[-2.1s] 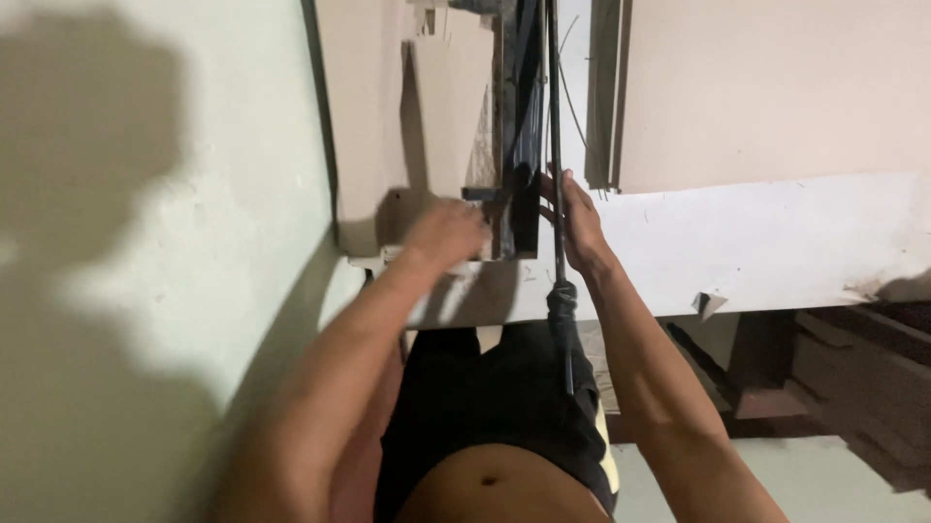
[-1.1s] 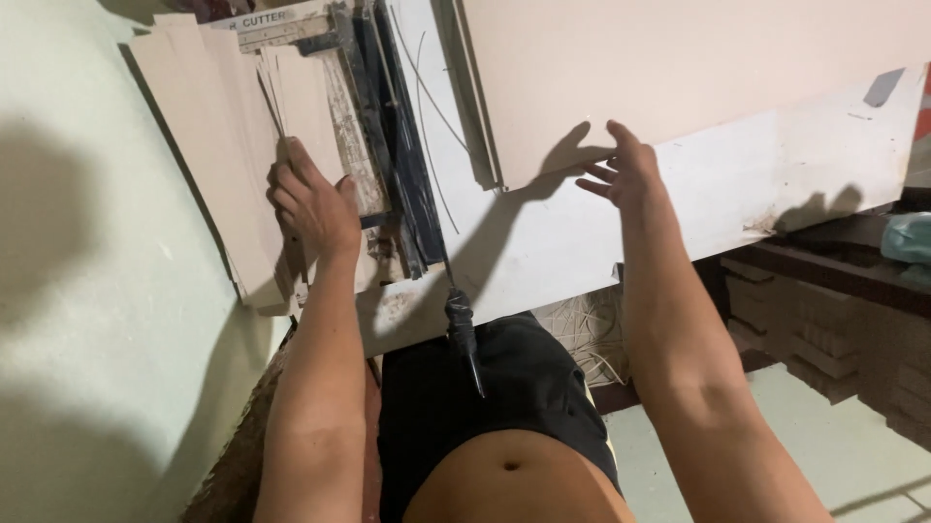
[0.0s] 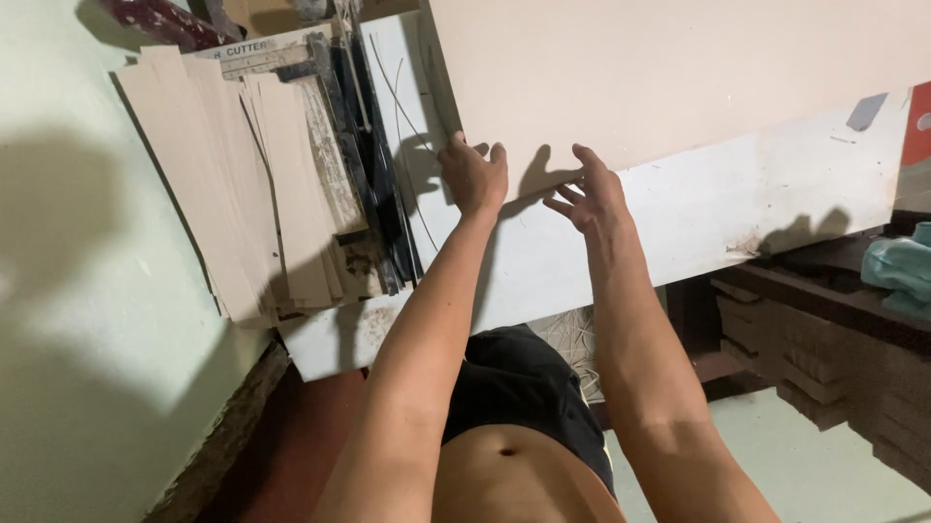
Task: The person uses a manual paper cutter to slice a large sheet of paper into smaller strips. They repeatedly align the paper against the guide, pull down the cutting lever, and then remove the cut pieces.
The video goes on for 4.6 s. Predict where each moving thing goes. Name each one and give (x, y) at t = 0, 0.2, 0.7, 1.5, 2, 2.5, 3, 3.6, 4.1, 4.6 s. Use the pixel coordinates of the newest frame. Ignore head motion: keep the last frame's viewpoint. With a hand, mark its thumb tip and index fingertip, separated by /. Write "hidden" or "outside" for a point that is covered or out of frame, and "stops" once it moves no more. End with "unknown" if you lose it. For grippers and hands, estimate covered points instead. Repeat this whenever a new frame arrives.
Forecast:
large beige paper sheet: (669, 70) (684, 74) (680, 74) (675, 101) (609, 146) (567, 163) (568, 164) (568, 164) (592, 155) (573, 155)
paper cutter lever with black handle: (400, 218) (400, 218) (400, 218) (400, 218) (400, 218) (400, 218) (407, 254) stops
beige paper strip: hidden hidden hidden hidden hidden hidden hidden (342, 206) (283, 194) (283, 194)
left hand: (490, 149)/(460, 139) (484, 143)/(478, 137) (489, 136)/(461, 114) (464, 188)/(463, 170) (361, 296)/(355, 275) (393, 235)/(365, 159) (382, 233)/(366, 159) (383, 279)/(384, 273) (366, 248)/(363, 214) (385, 246)/(367, 173)
right hand: (578, 146)/(587, 169) (586, 148)/(595, 170) (597, 139)/(583, 152) (591, 198)/(609, 207) (486, 256)/(490, 266) (479, 250)/(472, 261) (410, 350)/(436, 300) (495, 273)/(493, 282) (494, 258)/(497, 266) (438, 305)/(461, 273)

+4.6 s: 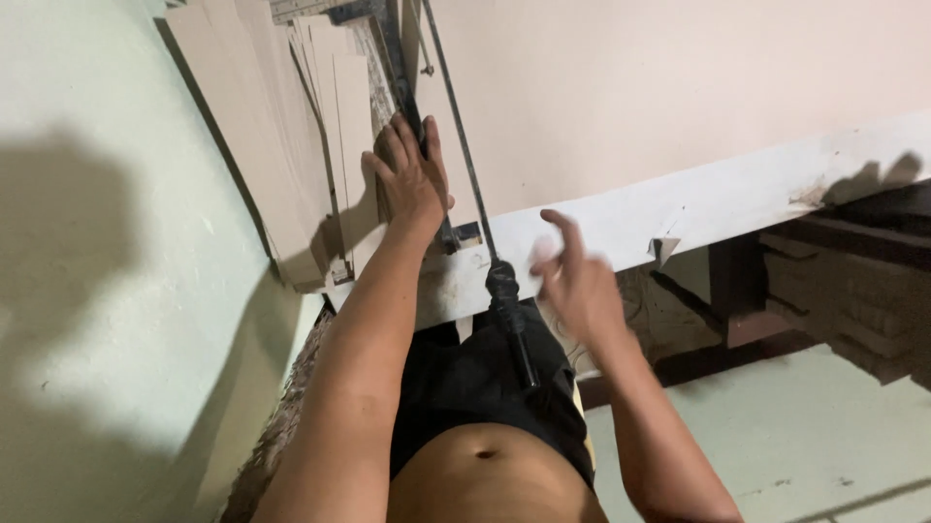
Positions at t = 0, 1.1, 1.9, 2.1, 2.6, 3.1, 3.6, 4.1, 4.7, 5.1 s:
large beige paper sheet: (676, 80) (698, 105) (678, 85) (678, 85) (678, 85) (676, 70) (664, 63) stops
beige paper strip: hidden hidden hidden (440, 132) (398, 134) (349, 131) (349, 131) (349, 131) (349, 131) hidden
beige paper strip: hidden hidden hidden hidden hidden hidden hidden (437, 122) (435, 123) (451, 147)
left hand: (443, 202)/(425, 123) (400, 233)/(405, 218) (449, 203)/(430, 122) (449, 202)/(430, 121) (440, 237)/(431, 247) (453, 195)/(438, 131) (444, 198)/(424, 111) (455, 180)/(459, 175) (458, 217)/(457, 214) (493, 249)/(485, 257)
right hand: (520, 255)/(535, 224) (593, 216)/(596, 223) (474, 318)/(503, 255) (488, 296)/(500, 246) (590, 192)/(593, 203) (558, 198)/(556, 205) (473, 322)/(503, 249) (498, 284)/(518, 233) (485, 142)/(468, 148) (469, 122)/(453, 128)

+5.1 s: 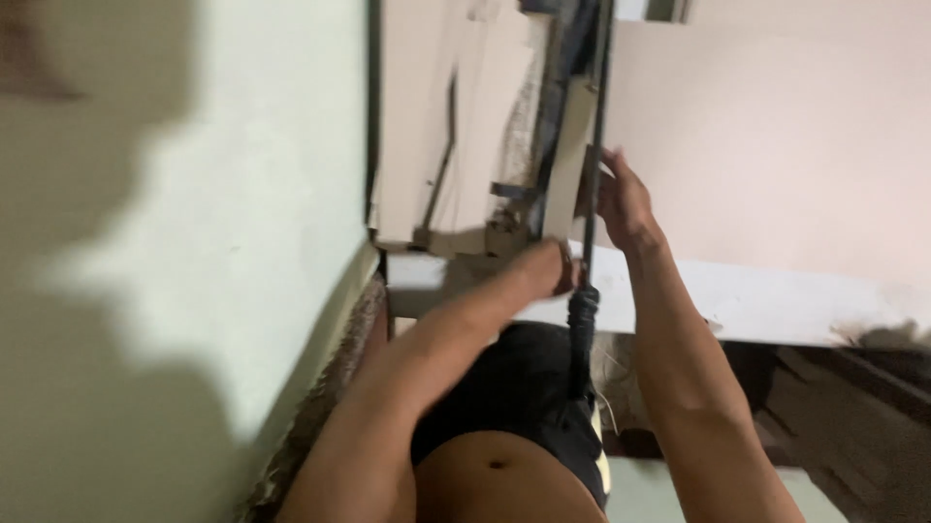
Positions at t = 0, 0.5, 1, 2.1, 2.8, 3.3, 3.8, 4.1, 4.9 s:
large beige paper sheet: (771, 153) (771, 153) (819, 213) (819, 191) (842, 216) (858, 198) (858, 198) (858, 198) (800, 189)
paper cutter lever with black handle: (591, 211) (591, 211) (591, 211) (581, 220) (624, 222) (624, 222) (592, 220) stops
beige paper strip: (569, 163) (488, 123) (504, 111) (504, 111) hidden hidden hidden hidden hidden
beige paper strip: hidden hidden hidden (581, 144) (500, 131) (499, 121) hidden hidden hidden
beige paper strip: hidden hidden hidden hidden hidden hidden (587, 118) (574, 139) (502, 114)
left hand: (566, 270)/(555, 275) (480, 246)/(475, 248) (508, 235)/(513, 221) (555, 203)/(574, 125) (512, 199)/(517, 196) (557, 212)/(576, 133) (559, 211)/(579, 135) (558, 226)/(558, 226) (560, 214)/(575, 136)
right hand: (616, 148)/(586, 147) (644, 240)/(633, 250) (677, 288)/(677, 289) (561, 316)/(586, 271) (678, 271)/(673, 279) (647, 257)/(626, 265) (563, 326)/(596, 280) (647, 299)/(636, 286) (641, 249)/(631, 255)

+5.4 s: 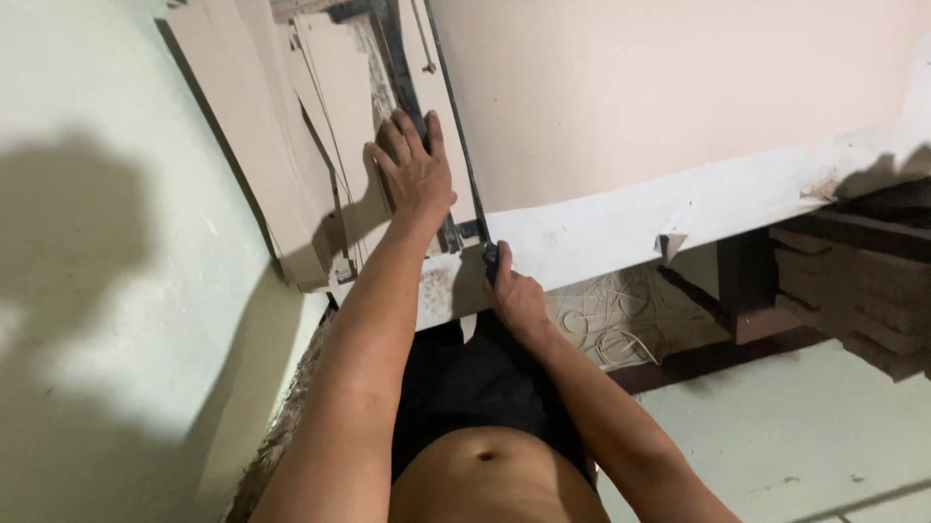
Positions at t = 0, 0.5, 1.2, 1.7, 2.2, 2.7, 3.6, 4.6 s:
large beige paper sheet: (676, 84) (676, 84) (643, 89) (661, 85) (661, 85) (665, 112) (646, 83) (605, 86)
beige paper strip: (444, 123) (416, 131) (350, 128) (350, 128) hidden hidden hidden hidden
beige paper strip: hidden hidden hidden (442, 122) (442, 122) (352, 135) (350, 133) hidden
left hand: (452, 201)/(432, 122) (459, 225)/(450, 239) (453, 202)/(429, 110) (449, 198)/(431, 114) (456, 181)/(457, 149) (401, 208)/(408, 195) (453, 200)/(434, 119) (450, 200)/(429, 114)
right hand: (491, 287)/(506, 250) (581, 195)/(600, 202) (542, 205)/(538, 225) (487, 290)/(504, 253) (496, 317)/(523, 264) (603, 216)/(611, 221) (494, 298)/(505, 248) (542, 202)/(537, 213)

